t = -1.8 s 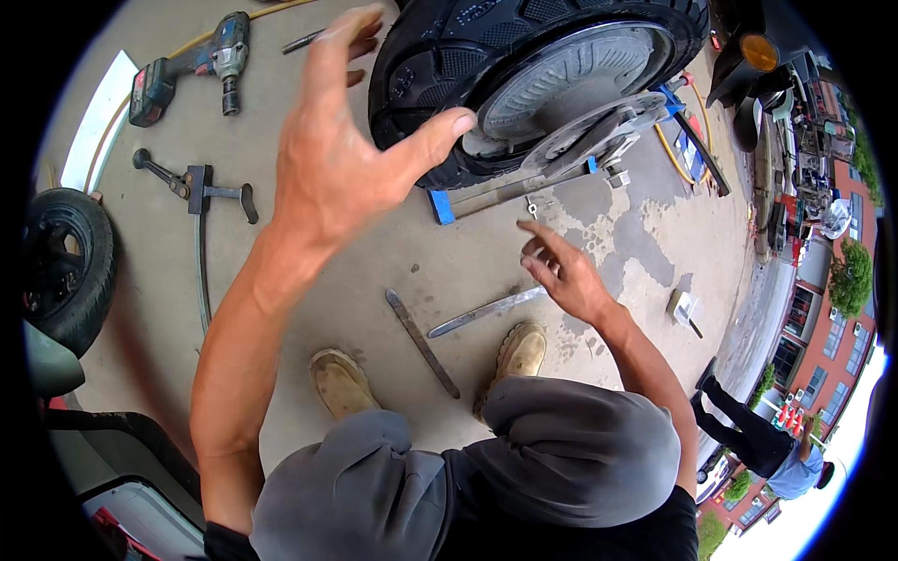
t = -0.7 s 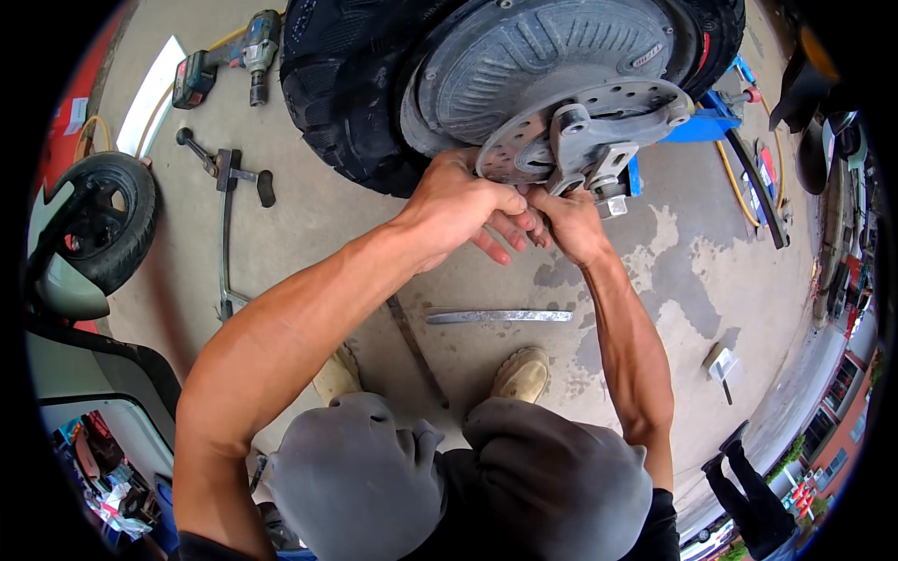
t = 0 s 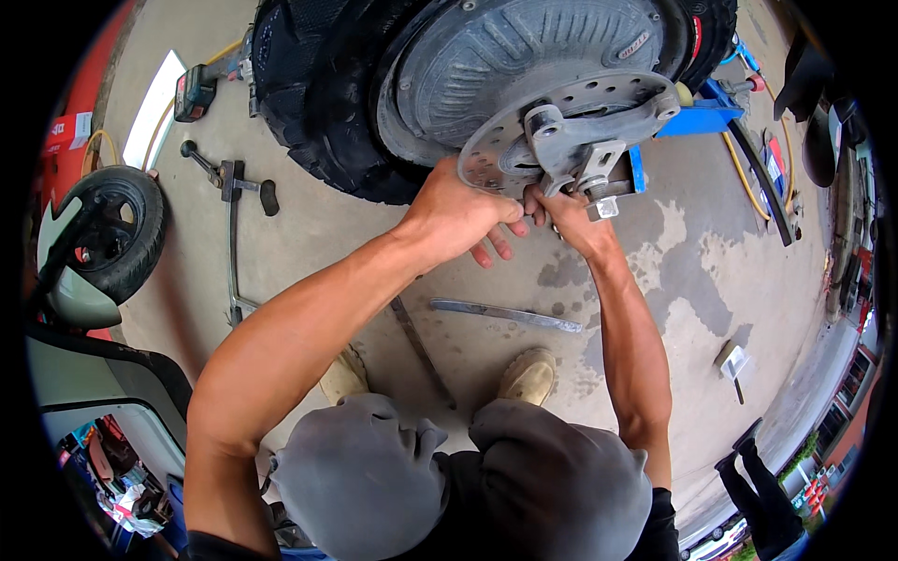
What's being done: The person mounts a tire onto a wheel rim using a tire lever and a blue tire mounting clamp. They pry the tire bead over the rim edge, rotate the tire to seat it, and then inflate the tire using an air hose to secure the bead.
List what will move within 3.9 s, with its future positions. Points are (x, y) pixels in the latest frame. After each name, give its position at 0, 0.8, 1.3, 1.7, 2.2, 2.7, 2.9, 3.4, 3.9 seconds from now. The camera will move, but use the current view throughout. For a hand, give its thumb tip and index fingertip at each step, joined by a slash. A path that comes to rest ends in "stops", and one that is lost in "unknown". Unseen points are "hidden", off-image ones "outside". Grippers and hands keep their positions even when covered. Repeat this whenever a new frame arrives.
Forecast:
scooter wheel with black tire: (498, 77) (491, 79) (501, 78) (500, 75) (494, 74) (494, 74) (494, 74) (492, 59) (493, 51)
shiny steel tire lever: (507, 313) (507, 313) (507, 313) (507, 313) (507, 313) (513, 303) (509, 314) (415, 241) (368, 178)
left hand: (519, 205)/(516, 194) (508, 214)/(505, 224) (527, 194)/(526, 215) (522, 207)/(524, 215) (464, 226)/(471, 185) (334, 210)/(347, 178) (314, 171)/(265, 100) (346, 128)/(336, 30) (348, 126)/(344, 42)
right hand: (532, 187)/(531, 193) (528, 197)/(528, 194) (541, 199)/(545, 191) (528, 199)/(525, 203) (559, 287)/(557, 272) (563, 330)/(559, 313) (567, 348)/(564, 334) (612, 356)/(581, 256) (496, 136)/(495, 132)

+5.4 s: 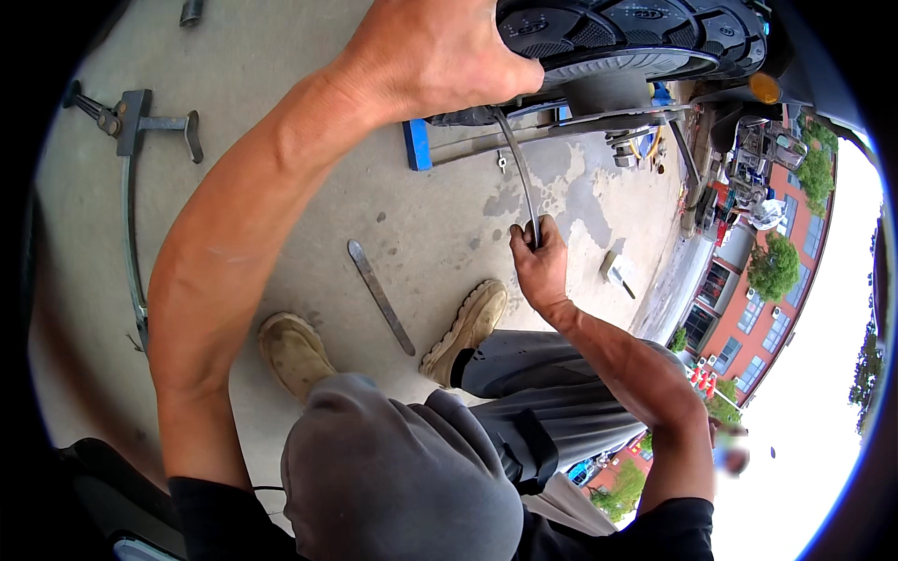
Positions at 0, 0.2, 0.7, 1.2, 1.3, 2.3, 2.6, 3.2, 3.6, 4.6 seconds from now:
scooter wheel with black tire: (610, 53) (600, 49) (604, 46) (584, 44) (582, 43) (595, 30) (599, 26) (591, 39) (572, 21) (629, 45)
shiny steel tire lever: (525, 175) (499, 173) (475, 161) (469, 169) (463, 166) (485, 180) (471, 176) (460, 176) (418, 169) (406, 145)
left hand: (537, 42)/outside (551, 48)/outside (532, 46)/outside (469, 90)/(446, 6) (469, 87)/(444, 12) (482, 58)/outside (477, 61)/outside (478, 59)/outside (465, 54)/outside unknown
right hand: (513, 229)/(529, 241) (462, 228)/(479, 237) (424, 204)/(436, 213) (420, 213)/(434, 224) (408, 209)/(422, 219) (465, 164)/(469, 200) (448, 159)/(453, 197) (439, 166)/(442, 198) (403, 156)/(397, 191) (423, 164)/(410, 176)

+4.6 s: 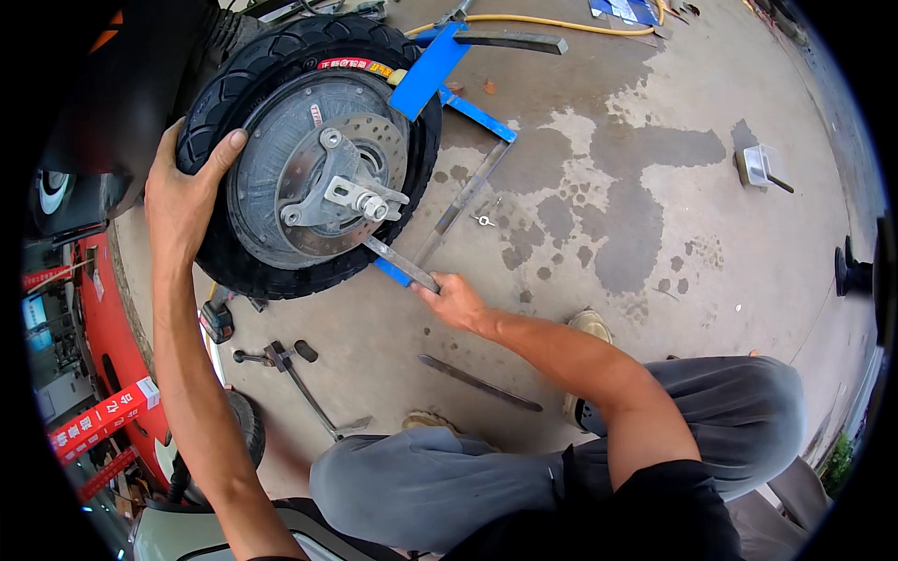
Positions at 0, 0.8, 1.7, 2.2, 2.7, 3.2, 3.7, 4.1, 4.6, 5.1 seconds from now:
scooter wheel with black tire: (309, 158) (308, 174) (312, 175) (302, 161) (311, 155) (307, 142) (307, 152) (309, 147) (309, 140) (296, 146)
shiny steel tire lever: (414, 272) (435, 239) (416, 382) (500, 288) stops
left hand: (242, 130)/(185, 118) (239, 135)/(181, 124) (242, 130)/(182, 120) (235, 139)/(179, 137) (234, 148)/(179, 146) (228, 168)/(177, 168) (239, 161)/(196, 164) (255, 180)/(206, 167) (256, 186)/(212, 177) (251, 211)/(208, 196)
right hand: (416, 285)/(428, 292) (439, 254)/(452, 249) (388, 364)/(404, 382) (472, 299)/(464, 277) (306, 4)/(329, 30) (300, 9)/(323, 35) (303, 26)/(328, 52) (336, 21)/(353, 53) (333, 22)/(353, 53) (320, 29)/(346, 56)

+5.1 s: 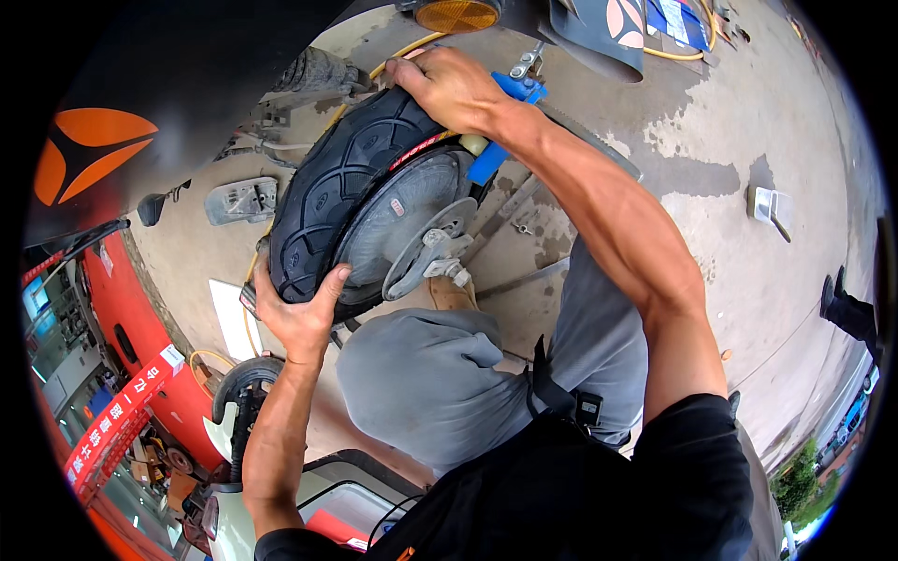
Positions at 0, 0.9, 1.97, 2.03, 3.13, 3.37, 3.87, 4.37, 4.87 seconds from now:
scooter wheel with black tire: (376, 203) (373, 205) (369, 222) (370, 218) (406, 201) (400, 205) (398, 204) (390, 205) (377, 201)
blue tire mounting clamp stand: (494, 156) (494, 156) (494, 156) (494, 156) (494, 156) (494, 156) (527, 159) (526, 172) (524, 171)
ratchet wrench with red grip: (530, 59) (530, 59) hidden hidden (546, 65) (574, 76) (611, 121) (614, 126) (616, 131)
left hand: (339, 265)/(281, 243) (349, 282)/(279, 261) (302, 291)/(275, 276) (297, 290)/(271, 278) (356, 192)/(279, 164) (348, 194)/(274, 166) (343, 204)/(280, 171) (332, 220)/(269, 185) (300, 259)/(259, 242)
right hand: (389, 70)/(411, 89) (363, 79)/(386, 92) (301, 130)/(318, 111) (307, 126)/(321, 105) (565, 69)/(554, 44) (594, 91)/(578, 65) (634, 134)/(638, 130) (640, 134)/(633, 122) (644, 140)/(641, 127)

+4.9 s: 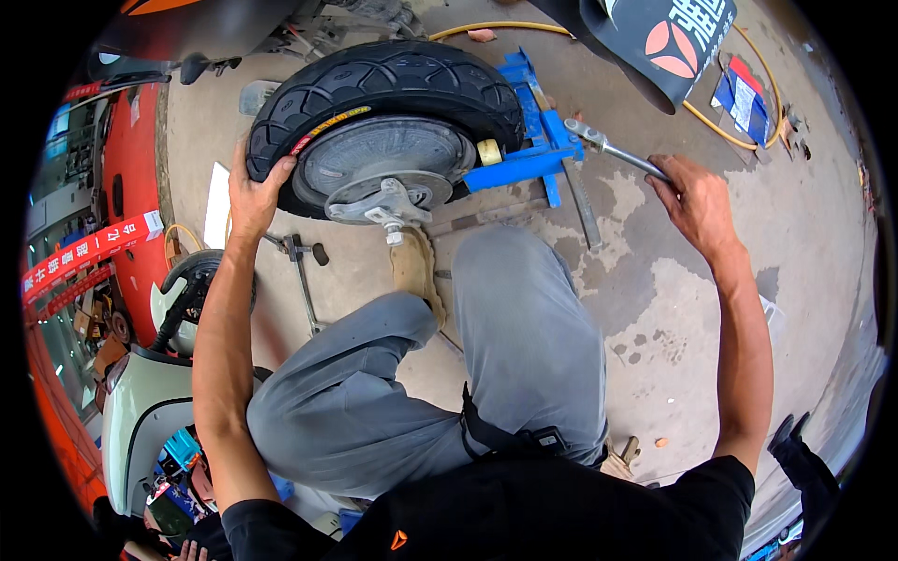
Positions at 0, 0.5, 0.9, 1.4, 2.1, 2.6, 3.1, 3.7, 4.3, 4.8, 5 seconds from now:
scooter wheel with black tire: (383, 137) (380, 135) (379, 136) (353, 134) (348, 144) (353, 150) (329, 164) (316, 167) (313, 160) (359, 174) (356, 174)
ratchet wrench with red grip: (627, 157) (624, 154) (636, 129) (636, 129) hidden hidden hidden hidden hidden hidden hidden
left hand: (292, 157)/(267, 129) (307, 164)/(251, 96) (356, 128)/(320, 49) (300, 176)/(254, 110) (316, 161)/(275, 104) (319, 158)/(275, 111) (241, 152)/(262, 129) (317, 166)/(330, 185) (319, 174)/(316, 187) (325, 161)/(321, 150) (354, 141)/(353, 119)
right hand: (655, 180)/(656, 167) (654, 176)/(654, 164) (524, 146)/(504, 73) (385, 114)/(360, 39) (389, 120)/(347, 49) (379, 114)/(339, 42) (287, 77)/(317, 50) (293, 65)/(340, 56) (297, 59)/(344, 55) (304, 51)/(345, 53) (296, 48)/(338, 52)

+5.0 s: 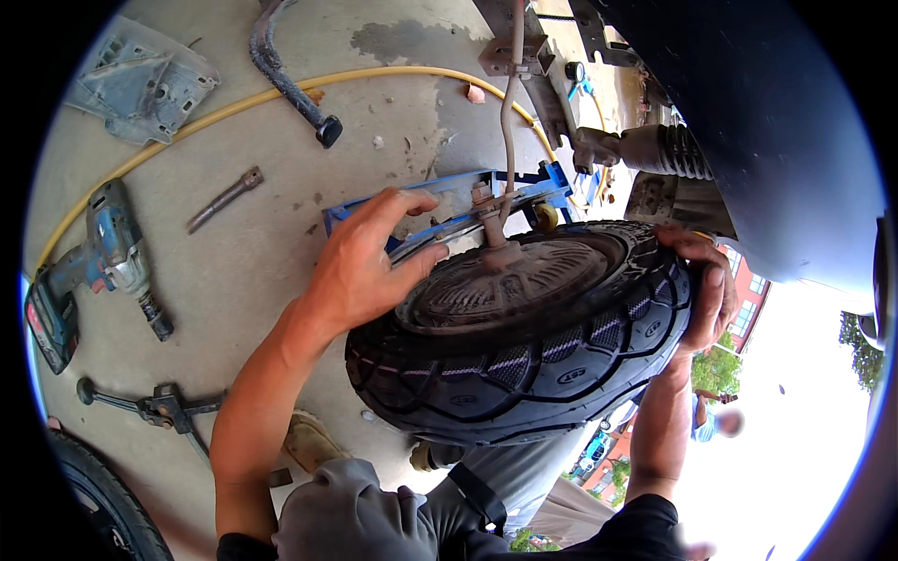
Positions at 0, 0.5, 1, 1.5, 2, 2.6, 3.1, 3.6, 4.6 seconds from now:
scooter wheel with black tire: (522, 325) (518, 331) (508, 340) (504, 330) (491, 341) (500, 327) (530, 332) (527, 345) (471, 241)
blue tire mounting clamp stand: (463, 210) (464, 215) (444, 221) (447, 221) (449, 226) (444, 229) (440, 229) (447, 230) (573, 269)
left hand: (435, 249)/(428, 205) (440, 248)/(440, 223) (433, 261)/(430, 230) (440, 259)/(437, 229) (440, 267)/(438, 237) (436, 269)/(436, 238) (431, 274)/(431, 242) (433, 273)/(433, 246) (392, 238)/(398, 210)
right hand: (717, 271)/(678, 248) (553, 399)/(559, 381) (570, 400)/(573, 382) (610, 425)/(614, 406) (656, 434)/(659, 417) (653, 406)/(656, 394) (613, 395)/(617, 390) (561, 388)/(564, 388) (503, 366)/(507, 365)

